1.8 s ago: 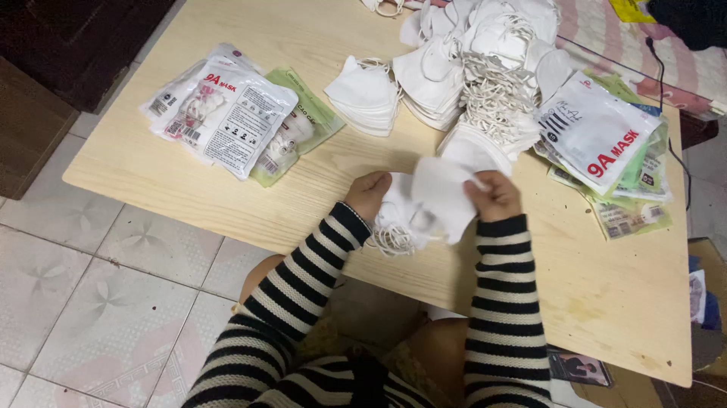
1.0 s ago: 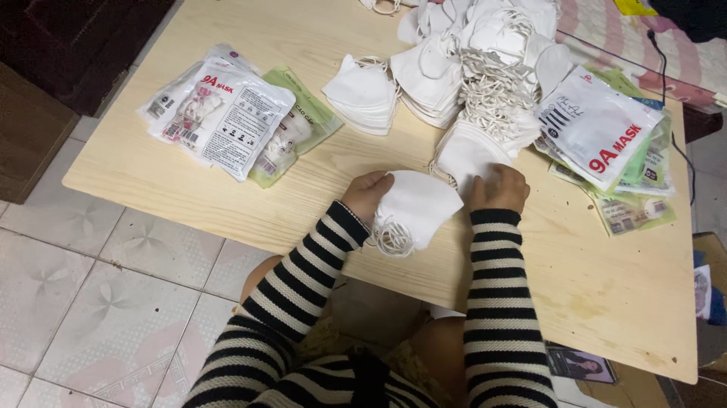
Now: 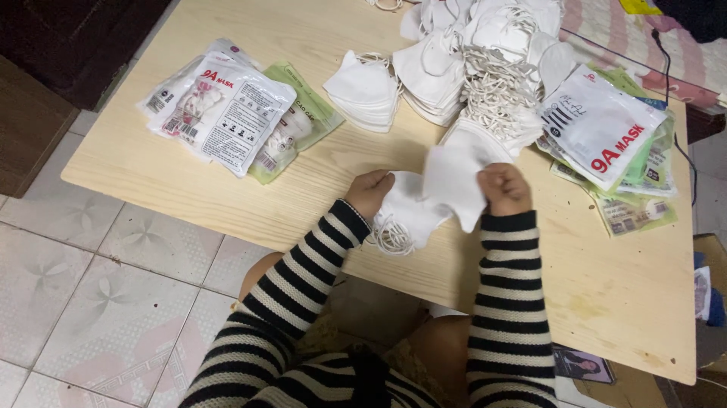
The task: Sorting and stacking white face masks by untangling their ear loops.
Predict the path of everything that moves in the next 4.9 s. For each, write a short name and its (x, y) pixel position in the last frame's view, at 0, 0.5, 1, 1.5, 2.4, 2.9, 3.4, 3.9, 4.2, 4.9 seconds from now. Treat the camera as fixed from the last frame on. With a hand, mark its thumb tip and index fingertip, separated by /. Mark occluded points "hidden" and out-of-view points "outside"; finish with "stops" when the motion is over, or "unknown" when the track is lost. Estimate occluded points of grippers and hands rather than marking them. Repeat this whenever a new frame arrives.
stack of white face masks: (404, 213) (407, 214) (409, 214) (409, 213) (406, 211) (401, 215) (464, 166) hidden hidden hidden
small bunch of white face masks: hidden hidden hidden hidden hidden (369, 151) (402, 196) (396, 188) (399, 197) (405, 198)
white face mask: (454, 184) (415, 206) (416, 207) (416, 206) hidden hidden hidden hidden hidden hidden
white face mask: hidden (472, 153) (472, 153) (466, 161) (410, 198) (370, 149) (403, 195) (396, 187) hidden hidden
white face mask: hidden hidden hidden hidden hidden hidden hidden (454, 179) (414, 200) (410, 197)
left hand: (394, 176)/(397, 175) (397, 173)/(400, 174) (396, 177)/(400, 175) (392, 177)/(397, 173) (393, 170)/(391, 170) (338, 140)/(345, 139) (393, 171)/(396, 170) (380, 162)/(390, 160) (389, 167)/(400, 168) (389, 167)/(399, 170)
right hand: (474, 173)/(482, 167) (443, 180)/(448, 178) (480, 174)/(496, 165) (503, 163)/(507, 163) (441, 184)/(448, 176) (397, 216)/(413, 190) (474, 173)/(500, 149) (476, 165)/(485, 161) (432, 183)/(436, 180) (470, 172)/(484, 162)

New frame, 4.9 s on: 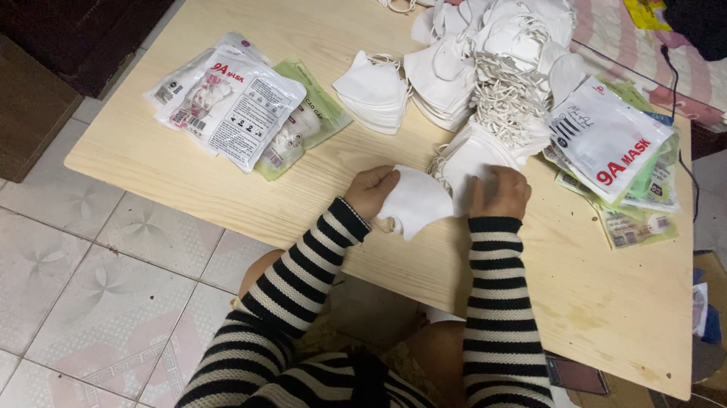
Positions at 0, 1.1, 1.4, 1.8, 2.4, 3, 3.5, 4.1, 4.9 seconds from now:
white face mask: (475, 169) (475, 169) (472, 168) (476, 177) (433, 208) (495, 219) (411, 202) (413, 202) (407, 196)
white face mask: hidden hidden hidden hidden hidden hidden (474, 169) (474, 169) (491, 177)
right hand: (477, 178)/(492, 169) (474, 182)/(493, 171) (475, 182)/(496, 169) (510, 167)/(517, 171) (444, 193)/(446, 186) (476, 193)/(480, 193) (427, 184)/(434, 183) (459, 177)/(473, 170) (524, 168)/(535, 171)

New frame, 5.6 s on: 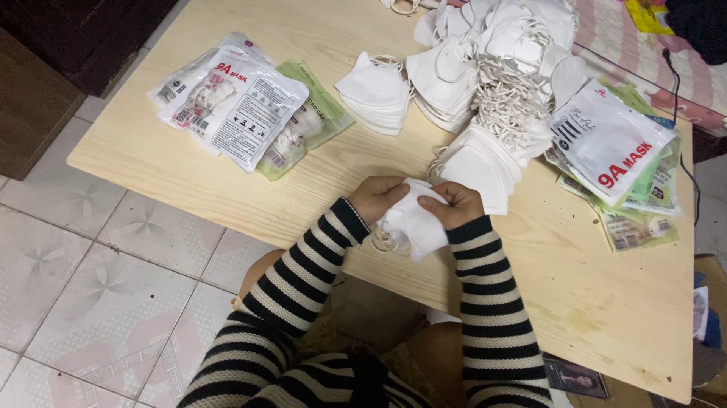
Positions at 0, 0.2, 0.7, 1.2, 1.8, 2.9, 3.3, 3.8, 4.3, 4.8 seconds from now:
small bunch of white face masks: (407, 218) (407, 217) (411, 209) (410, 208) (400, 203) (411, 205) (408, 204) (407, 208) (414, 210) (418, 213)
white face mask: hidden hidden (468, 175) (462, 178) (449, 197) (420, 203) (414, 201) hidden hidden hidden
white face mask: hidden hidden hidden hidden hidden (470, 172) (482, 176) (416, 207) (423, 209) (426, 211)
left hand: (411, 183)/(418, 186) (411, 186)/(417, 184) (404, 183)/(409, 179) (403, 182)/(408, 180) (398, 174)/(402, 171) (402, 177)/(406, 175) (397, 175)/(402, 172) (405, 175)/(409, 175) (408, 179)/(410, 178) (413, 183)/(414, 178)
right hand: (418, 197)/(426, 194) (433, 185)/(439, 181) (466, 188)/(492, 172) (474, 179)/(486, 177) (470, 181)/(476, 173) (469, 189)/(485, 178) (510, 169)/(522, 169) (424, 188)/(432, 188) (467, 175)/(475, 170) (470, 184)/(486, 174)

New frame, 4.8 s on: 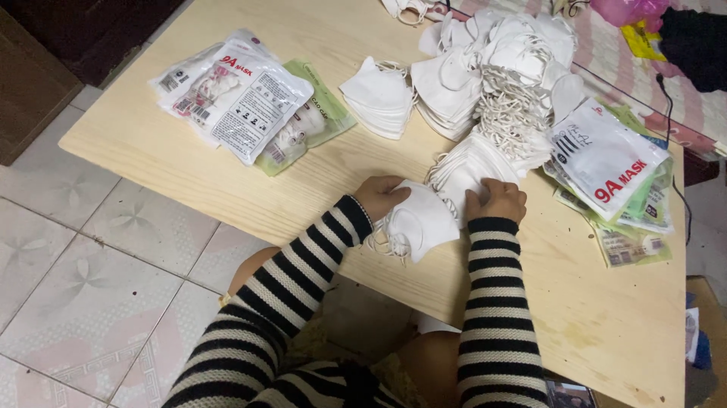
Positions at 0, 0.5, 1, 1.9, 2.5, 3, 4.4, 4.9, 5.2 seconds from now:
small bunch of white face masks: (417, 219) (406, 216) (401, 216) (406, 214) (408, 218) (407, 211) (406, 218) (406, 217) (407, 209)
white face mask: (470, 177) (497, 187) (413, 213) (412, 211) (412, 215) (412, 207) hidden hidden hidden
white face mask: hidden hidden hidden (467, 174) (468, 175) (482, 182) (419, 215) (413, 213) (415, 205)
white face mask: hidden hidden hidden hidden hidden hidden (460, 173) (460, 173) (452, 188)
left hand: (413, 188)/(414, 183) (399, 184)/(402, 179) (397, 182)/(400, 176) (397, 182)/(402, 178) (395, 191)/(413, 184) (394, 187)/(406, 182) (408, 182)/(408, 187) (400, 183)/(401, 178) (402, 176)/(403, 172)
right hand: (470, 193)/(485, 184) (520, 182)/(540, 177) (424, 196)/(430, 184) (463, 196)/(491, 179) (461, 194)/(490, 179) (505, 175)/(514, 170) (434, 195)/(441, 191) (461, 198)/(486, 182) (480, 193)/(486, 193)

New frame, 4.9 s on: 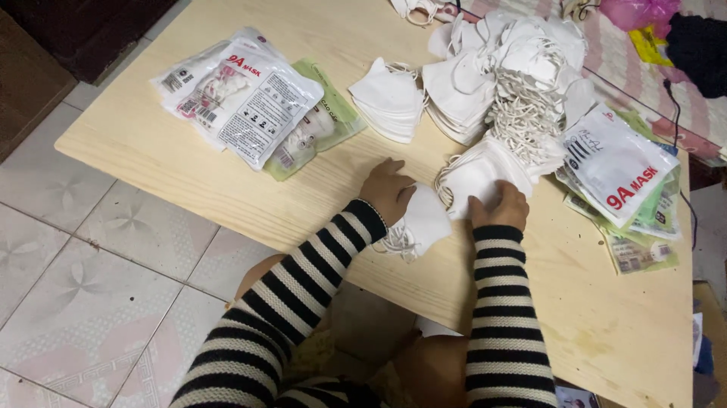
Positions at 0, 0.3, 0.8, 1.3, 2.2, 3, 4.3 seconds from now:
white face mask: (475, 181) (469, 193) (459, 213) (435, 216) (430, 204) stops
left hand: (413, 186)/(414, 181) (416, 179)/(416, 175) (414, 177)/(420, 178) (423, 180)/(430, 183) (407, 171)/(410, 170) stops
right hand: (473, 202)/(499, 185) (493, 197)/(499, 197) (483, 190)/(491, 186) (452, 188)/(463, 182) (498, 200)/(519, 191) (508, 197)/(515, 199) (521, 192)/(526, 192)

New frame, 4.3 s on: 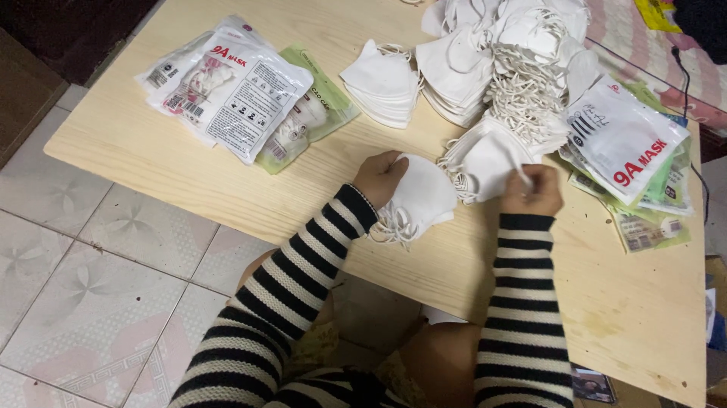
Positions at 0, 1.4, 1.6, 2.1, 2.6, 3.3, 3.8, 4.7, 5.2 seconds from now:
white face mask: (492, 162) (428, 195) (428, 195) (426, 197) hidden hidden hidden hidden hidden
white face mask: hidden (482, 159) (482, 159) (481, 164) (433, 196) (430, 197) (428, 198) hidden hidden
white face mask: hidden hidden hidden hidden (483, 154) (483, 154) (477, 160) (436, 194) (431, 198)
right hand: (521, 173)/(527, 173) (489, 181)/(510, 167) (492, 180)/(516, 165) (514, 167)/(518, 168) (455, 179)/(461, 177) (485, 185)/(507, 172) (492, 181)/(499, 179) (460, 182)/(467, 180) (469, 175)/(476, 176)

